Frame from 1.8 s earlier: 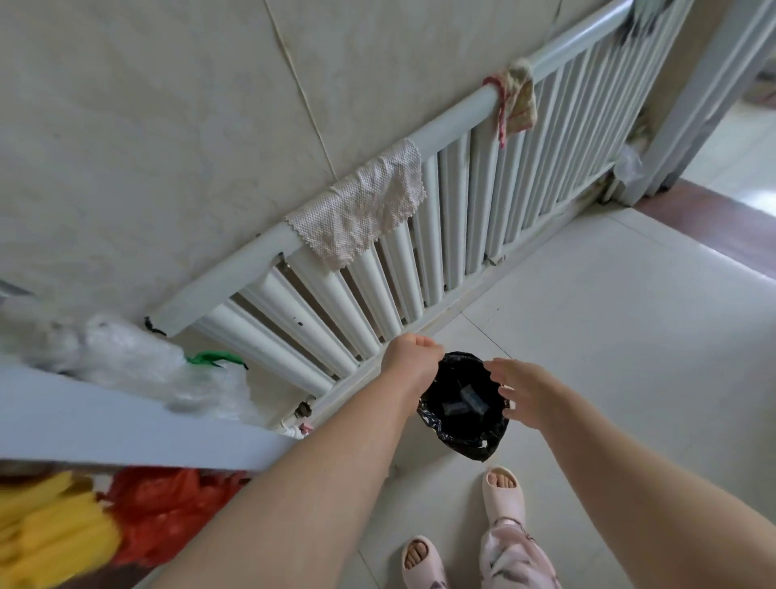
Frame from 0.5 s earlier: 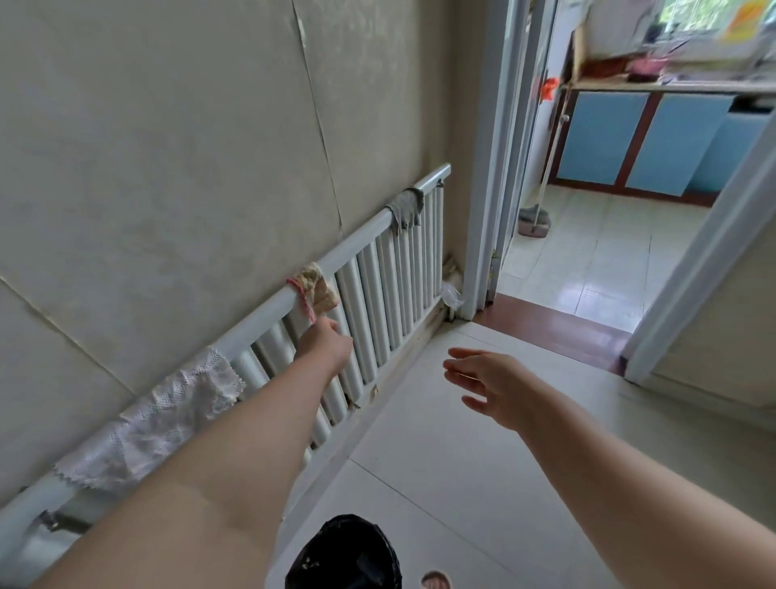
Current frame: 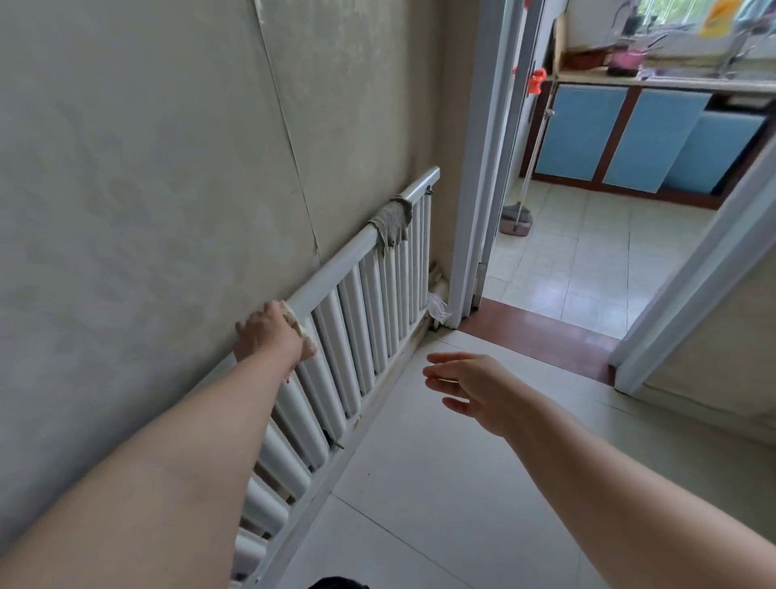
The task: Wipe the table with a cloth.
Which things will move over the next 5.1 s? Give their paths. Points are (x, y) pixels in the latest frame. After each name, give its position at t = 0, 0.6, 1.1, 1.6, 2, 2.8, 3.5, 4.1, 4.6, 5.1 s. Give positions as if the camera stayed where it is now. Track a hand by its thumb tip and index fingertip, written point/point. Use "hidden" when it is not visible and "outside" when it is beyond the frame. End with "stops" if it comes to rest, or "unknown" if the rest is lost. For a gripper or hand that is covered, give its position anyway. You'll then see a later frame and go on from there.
beige cloth with pink-red trim: (292, 324) (345, 306) (623, 357) outside hidden hidden hidden hidden hidden hidden
left hand: (295, 330)/(274, 308) (354, 314)/(346, 302) (640, 346)/(635, 354) outside unknown
right hand: (434, 373)/(424, 361) (457, 368)/(450, 358) (758, 475)/(753, 456) unknown

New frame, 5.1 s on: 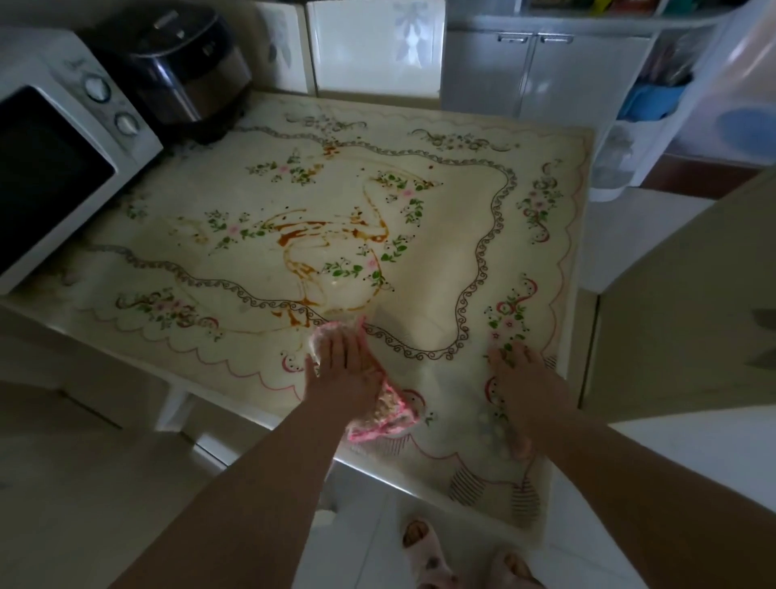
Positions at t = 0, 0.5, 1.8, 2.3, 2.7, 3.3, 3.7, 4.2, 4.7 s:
beige cloth with pink-red trim: (364, 386) (400, 429) (231, 322) (334, 339) (313, 370) (234, 336) (194, 298) (177, 257) (187, 238)
left hand: (382, 362)/(350, 327) (430, 414)/(372, 372) (250, 306)/(205, 285) (359, 330)/(337, 286) (330, 358)/(306, 322) (254, 324)/(213, 304) (213, 286)/(169, 274) (198, 244)/(160, 236) (207, 230)/(182, 207)
right hand: (499, 386)/(493, 336) (504, 384)/(500, 342) (374, 365)/(404, 289) (383, 366)/(399, 288) (378, 343)/(394, 288) (315, 310)/(302, 290) (281, 283)/(264, 258) (284, 236)/(280, 217) (358, 235)/(360, 210)

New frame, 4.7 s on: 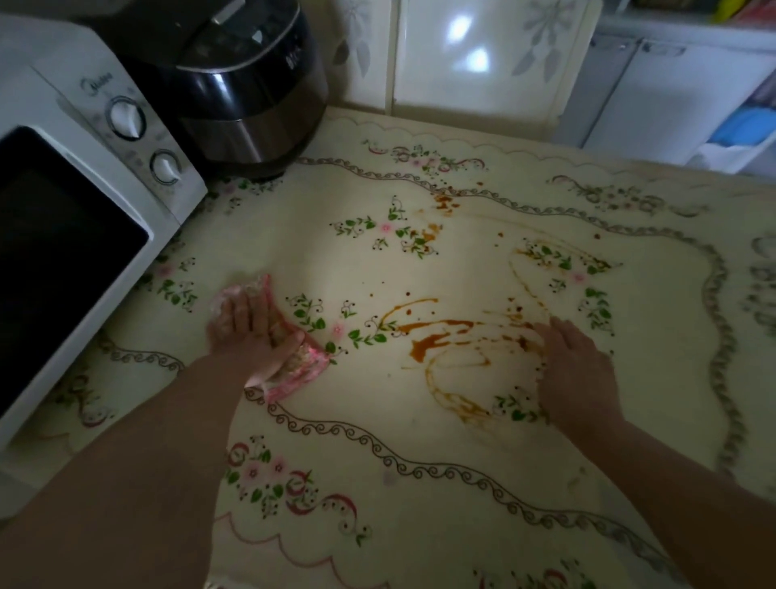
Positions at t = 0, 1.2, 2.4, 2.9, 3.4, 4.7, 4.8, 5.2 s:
beige cloth with pink-red trim: (269, 342) (513, 356) (676, 569) (662, 564) (524, 496) (629, 497) (634, 515) (685, 580)
left hand: (301, 332)/(256, 292) (545, 373)/(536, 303) (682, 583)/(706, 512) (687, 572)/(699, 521) (575, 519)/(550, 450) (728, 554)/(650, 454) (727, 561)/(659, 468) outside/(680, 515)
right hand: (555, 364)/(543, 317) (697, 434)/(680, 376) outside outside (738, 520)/(708, 450) outside outside outside

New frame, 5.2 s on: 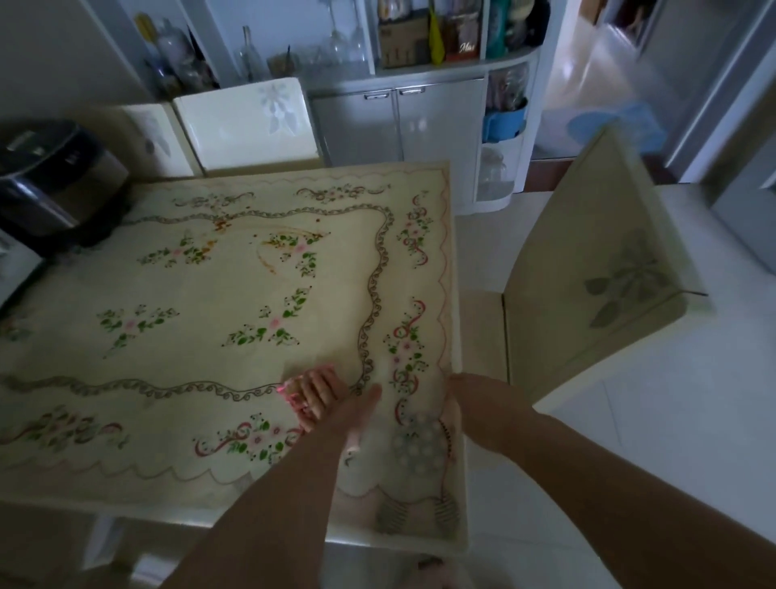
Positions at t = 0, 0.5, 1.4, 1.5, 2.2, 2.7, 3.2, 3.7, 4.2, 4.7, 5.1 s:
beige cloth with pink-red trim: (312, 398) (332, 352) (385, 295) (388, 293) (383, 278) (396, 252) (365, 263) (271, 270) (273, 232) (334, 209) (384, 189)
left hand: (378, 381)/(321, 365) (395, 317)/(335, 329) (414, 253)/(368, 285) (412, 253)/(370, 280) (386, 241)/(355, 271) (376, 222)/(364, 255) (344, 236)/(335, 270) (275, 239)/(249, 264) (292, 210)/(265, 217) (345, 193)/(322, 199) (401, 183)/(374, 183)
right hand: (454, 402)/(441, 387) (491, 307)/(464, 308) (490, 167)/(475, 177) (491, 161)/(471, 173) (413, 173)/(399, 185) (369, 176)/(343, 184) (365, 190)/(314, 189) (360, 189)/(309, 187) (347, 190)/(308, 189) (363, 171)/(334, 179) (384, 158)/(360, 168)

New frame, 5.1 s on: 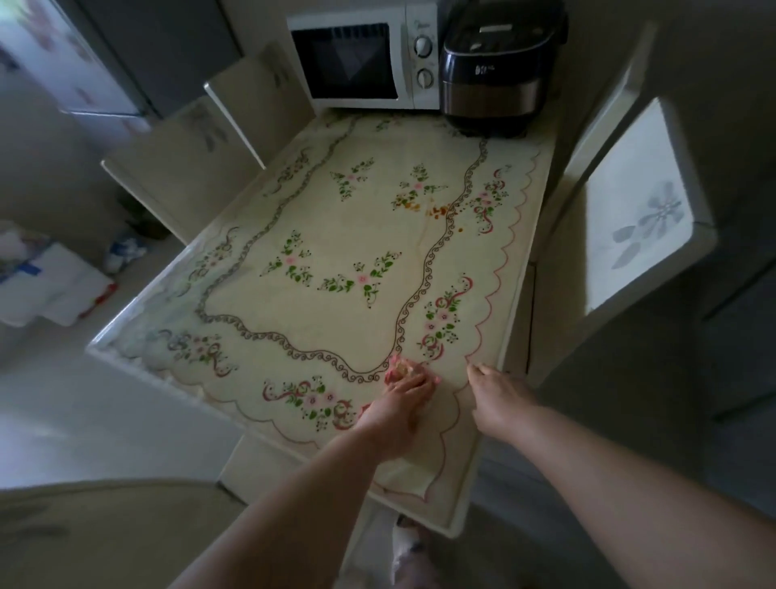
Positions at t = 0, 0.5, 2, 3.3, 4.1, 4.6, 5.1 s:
beige cloth with pink-red trim: (404, 383) (380, 394) (416, 270) (485, 198) (443, 252) (434, 243) (492, 216)
left hand: (416, 416)/(432, 374) (366, 382)/(357, 363) (435, 262)/(408, 257) (500, 201)/(492, 185) (463, 251)/(435, 240) (455, 240)/(426, 229) (504, 221)/(506, 201)
right hand: (481, 401)/(468, 358) (466, 403)/(456, 387) (515, 248)/(506, 236) (547, 191)/(536, 192) (543, 227)/(534, 235) (539, 218)/(530, 220) (543, 221)/(532, 228)

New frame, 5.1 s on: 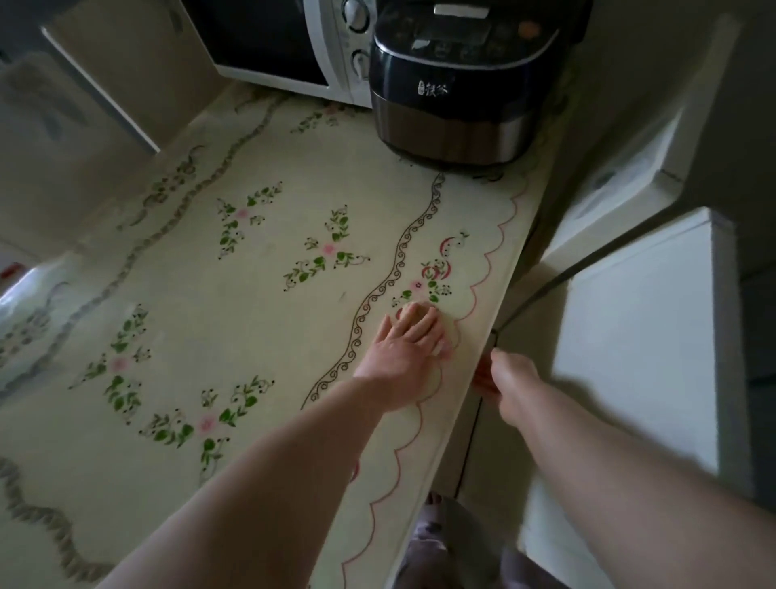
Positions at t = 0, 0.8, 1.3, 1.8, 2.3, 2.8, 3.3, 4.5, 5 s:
beige cloth with pink-red trim: (417, 335) (396, 338) (444, 348) (350, 395) (322, 342) (330, 238) (289, 248) (162, 427) (338, 320)
left hand: (433, 350)/(443, 311) (417, 352)/(409, 311) (467, 363)/(462, 321) (376, 402)/(357, 364) (343, 337)/(324, 311) (344, 237)/(329, 216) (303, 245)/(286, 225) (186, 410)/(143, 402) (364, 325)/(336, 298)
right hand: (492, 352)/(475, 358) (475, 345)/(459, 354) (526, 333)/(504, 340) (458, 362)/(453, 371) (401, 336)/(410, 314) (391, 322)/(410, 277) (351, 312)/(353, 304) (337, 380)/(344, 332) (409, 378)/(415, 338)

